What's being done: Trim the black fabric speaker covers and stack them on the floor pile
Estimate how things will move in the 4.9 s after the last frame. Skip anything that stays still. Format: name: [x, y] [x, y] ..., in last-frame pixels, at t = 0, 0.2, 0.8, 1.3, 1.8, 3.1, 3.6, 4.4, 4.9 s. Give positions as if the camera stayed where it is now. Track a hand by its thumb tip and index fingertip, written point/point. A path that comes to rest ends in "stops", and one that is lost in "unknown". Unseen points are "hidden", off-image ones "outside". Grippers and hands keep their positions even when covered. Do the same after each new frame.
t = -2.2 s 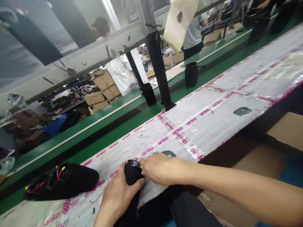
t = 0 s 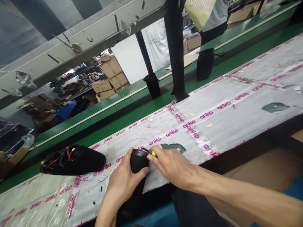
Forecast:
yellow and black utility knife: [153, 153] [149, 156] [148, 158] [149, 159] [147, 159] [155, 163] [153, 159] [149, 169] [148, 171]
right hand: [151, 157]/[154, 155] [149, 160]/[153, 158] [148, 163]/[150, 159] [150, 163]/[153, 161] [150, 162]/[152, 160] [156, 165]/[158, 163] [151, 168]/[155, 159] [148, 173]/[151, 174] [148, 174]/[150, 173]

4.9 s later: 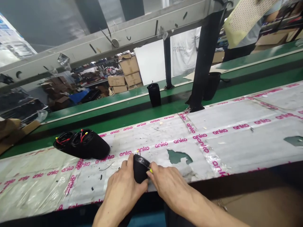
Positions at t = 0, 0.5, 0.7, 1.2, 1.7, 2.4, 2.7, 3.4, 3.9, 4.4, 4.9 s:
yellow and black utility knife: [151, 170] [151, 167] [157, 162] [153, 168] [156, 169] [164, 167] [160, 168] [157, 169] [155, 169] [148, 168] [142, 172]
black fabric-covered speaker: [140, 175] [134, 182] [139, 176] [141, 173] [145, 173] [141, 173] [142, 174] [142, 175] [137, 176] [127, 176] [126, 178]
left hand: [140, 176]/[133, 154] [142, 172]/[135, 156] [143, 174]/[135, 155] [144, 174]/[135, 154] [146, 173]/[136, 153] [145, 170]/[134, 152] [145, 168]/[135, 150] [145, 169]/[136, 149] [144, 167]/[133, 149] [135, 164]/[116, 146] [135, 170]/[114, 152]
right hand: [150, 173]/[152, 173] [149, 168]/[152, 170] [154, 165]/[156, 167] [153, 170]/[155, 173] [155, 173]/[157, 171] [160, 168]/[161, 169] [160, 176]/[159, 173] [160, 175]/[158, 170] [156, 173]/[156, 169] [149, 177]/[149, 171] [146, 179]/[146, 179]

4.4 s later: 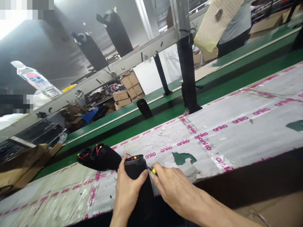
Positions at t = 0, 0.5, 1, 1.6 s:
yellow and black utility knife: [154, 171] [149, 175] [150, 176] [149, 181]
black fabric-covered speaker: [138, 181] [138, 183] [138, 184] [141, 191]
left hand: [143, 168]/[126, 155] [144, 174]/[125, 161] [144, 175]/[124, 163] [147, 179]/[128, 173]
right hand: [155, 178]/[156, 174] [153, 180]/[154, 181] [156, 183]/[154, 180] [161, 190]/[151, 181]

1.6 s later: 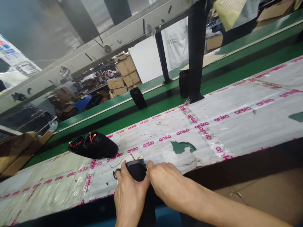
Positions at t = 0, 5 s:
yellow and black utility knife: [147, 169] [139, 115]
black fabric-covered speaker: [138, 179] [65, 165]
left hand: [145, 168]/[124, 161] [66, 165]/[67, 165]
right hand: [159, 178]/[149, 169] [130, 116]/[135, 119]

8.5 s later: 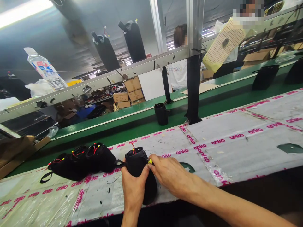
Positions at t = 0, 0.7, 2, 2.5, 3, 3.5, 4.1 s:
yellow and black utility knife: [151, 161] [148, 162] [155, 169] [155, 170] [155, 170] [153, 170] [152, 168]
black fabric-covered speaker: [141, 175] [140, 176] [143, 186] [143, 186] [141, 185] [141, 184] [138, 186]
left hand: [146, 163]/[130, 158] [144, 164]/[132, 159] [147, 175]/[137, 158] [148, 175]/[137, 159] [146, 174]/[137, 159] [145, 178]/[135, 159] [144, 175]/[134, 159]
right hand: [152, 166]/[153, 166] [149, 166]/[151, 166] [156, 175]/[159, 174] [157, 174]/[160, 174] [156, 175]/[159, 174] [156, 174]/[158, 173] [152, 173]/[156, 172]

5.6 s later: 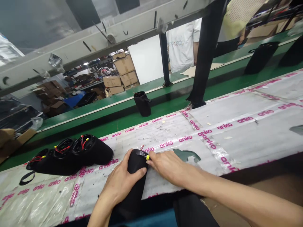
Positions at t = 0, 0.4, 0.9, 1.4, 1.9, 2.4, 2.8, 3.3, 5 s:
yellow and black utility knife: [148, 157] [164, 153] [164, 166] [163, 163] [163, 163] [162, 164] [161, 162] [172, 159] [180, 151]
black fabric-covered speaker: [134, 182] [131, 187] [144, 187] [143, 187] [145, 184] [147, 184] [147, 184] [125, 157] [110, 144]
black fabric-covered speaker: [143, 104] [143, 104] [143, 104] [143, 104] [143, 104] [143, 104] [143, 104] [143, 104] [152, 183]
left hand: [143, 169]/[131, 150] [135, 168]/[129, 151] [131, 164]/[133, 159] [155, 174]/[139, 154] [154, 172]/[141, 153] [155, 173]/[141, 153] [155, 173]/[143, 153] [132, 150]/[103, 134] [166, 172]/[153, 146]
right hand: [150, 164]/[153, 161] [159, 157]/[163, 160] [154, 166]/[157, 168] [163, 166]/[162, 167] [165, 169]/[168, 169] [166, 169]/[167, 166] [170, 168]/[168, 166] [169, 165]/[173, 168] [182, 160]/[177, 153]

